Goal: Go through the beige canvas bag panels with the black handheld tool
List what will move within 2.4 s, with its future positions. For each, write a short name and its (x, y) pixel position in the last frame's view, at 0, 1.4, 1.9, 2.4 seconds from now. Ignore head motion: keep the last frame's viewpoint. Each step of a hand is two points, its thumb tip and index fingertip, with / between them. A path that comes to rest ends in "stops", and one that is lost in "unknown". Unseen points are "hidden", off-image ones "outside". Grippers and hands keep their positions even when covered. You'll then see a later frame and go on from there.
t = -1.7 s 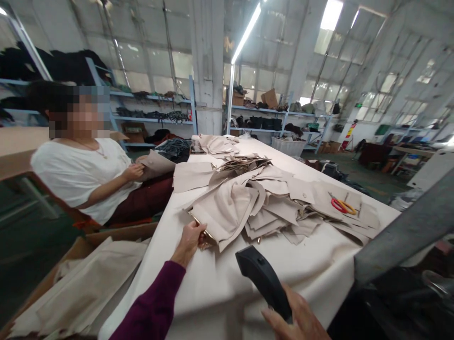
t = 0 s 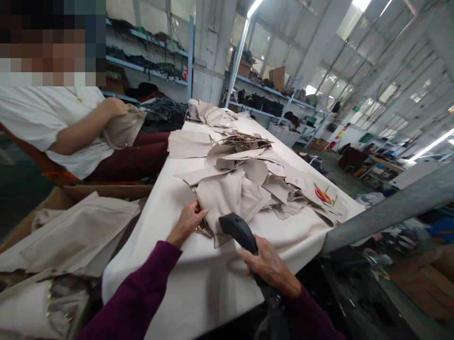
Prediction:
black handheld tool: (241, 234) hidden hidden (275, 217)
beige canvas bag panel with zipper: (224, 200) (214, 207) (217, 212) (222, 169)
left hand: (210, 210)/(210, 205) (212, 197)/(214, 192) (212, 198)/(217, 192) (207, 175)/(226, 152)

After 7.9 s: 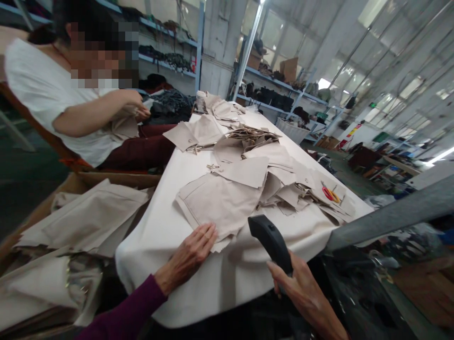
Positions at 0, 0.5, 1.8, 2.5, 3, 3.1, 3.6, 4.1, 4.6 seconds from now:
black handheld tool: (272, 242) (260, 230) (207, 213) (237, 222) (239, 222) (236, 220) (222, 206) (238, 208) (253, 227)
beige canvas bag panel with zipper: (221, 200) (213, 205) (215, 201) (210, 213) (215, 220) (210, 224) (223, 228) (214, 237) (223, 241)
left hand: (208, 245)/(219, 235) (215, 263)/(220, 246) (183, 213)/(187, 213) (172, 190)/(176, 189) (198, 180)/(198, 186) (198, 181)/(199, 187) (196, 192)/(192, 203) (193, 192)/(197, 192) (199, 208)/(199, 200)
right hand: (268, 262)/(270, 267) (255, 251)/(260, 258) (202, 230)/(211, 233) (236, 239)/(240, 239) (241, 241)/(243, 234) (236, 238)/(236, 236) (219, 222)/(221, 227) (234, 225)/(238, 231) (254, 253)/(254, 253)

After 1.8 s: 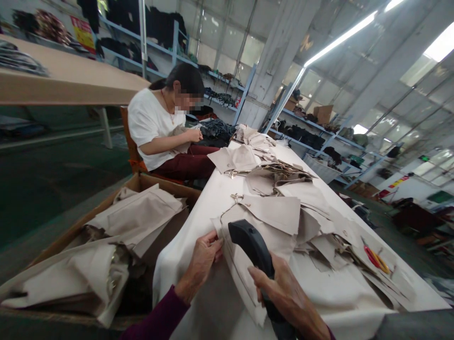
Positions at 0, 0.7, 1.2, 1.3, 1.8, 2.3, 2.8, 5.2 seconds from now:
black handheld tool: (253, 246) (278, 264) (280, 264) (278, 261) (273, 244) (290, 252) (304, 278) (271, 273)
beige canvas bag panel with zipper: (257, 234) (251, 245) (255, 255) (254, 259) (274, 269) (263, 276) (275, 285) (253, 287)
left hand: (227, 238)/(228, 238) (219, 212)/(221, 211) (240, 207)/(238, 213) (243, 209)/(242, 214) (246, 222)/(239, 231) (242, 221)/(242, 221) (247, 239)/(248, 231) (224, 243)/(227, 234)
right hand: (249, 264)/(254, 269) (280, 285)/(278, 285) (283, 290)/(282, 281) (280, 284)/(277, 281) (272, 262)/(268, 266) (288, 270)/(286, 277) (310, 312)/(303, 312) (272, 296)/(272, 293)

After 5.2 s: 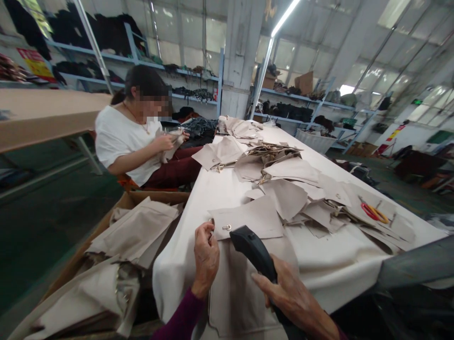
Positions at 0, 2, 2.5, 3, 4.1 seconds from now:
black handheld tool: (255, 252) (279, 201) (303, 246) (316, 294) hidden
beige canvas bag panel with zipper: (241, 269) (246, 253) (247, 266) (248, 276) outside
left hand: (212, 236)/(213, 227) (247, 252)/(258, 242) (213, 233)/(209, 228) (226, 230)/(218, 229) outside
right hand: (256, 273)/(260, 270) (280, 220)/(276, 214) (303, 264)/(309, 277) (317, 328)/(314, 327) unknown

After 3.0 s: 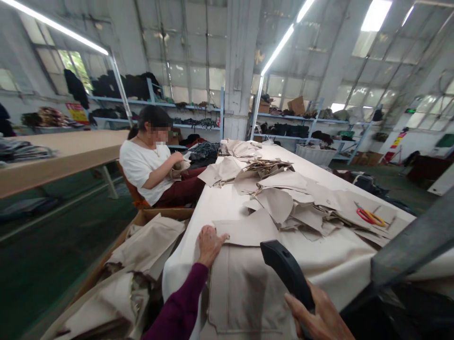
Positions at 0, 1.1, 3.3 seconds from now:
black handheld tool: (287, 270) outside hidden
beige canvas bag panel with zipper: (243, 274) outside hidden
left hand: (223, 234)/(216, 233) outside unknown

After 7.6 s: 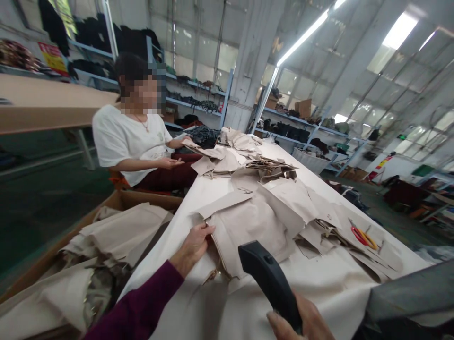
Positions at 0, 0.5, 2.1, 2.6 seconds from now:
black handheld tool: (262, 257) (237, 238) (250, 254) (257, 250)
beige canvas bag panel with zipper: (243, 227) (252, 247) (258, 253) (253, 256)
left hand: (218, 227)/(218, 223) (225, 249)/(230, 242) (235, 249)/(236, 239) (234, 249)/(234, 242)

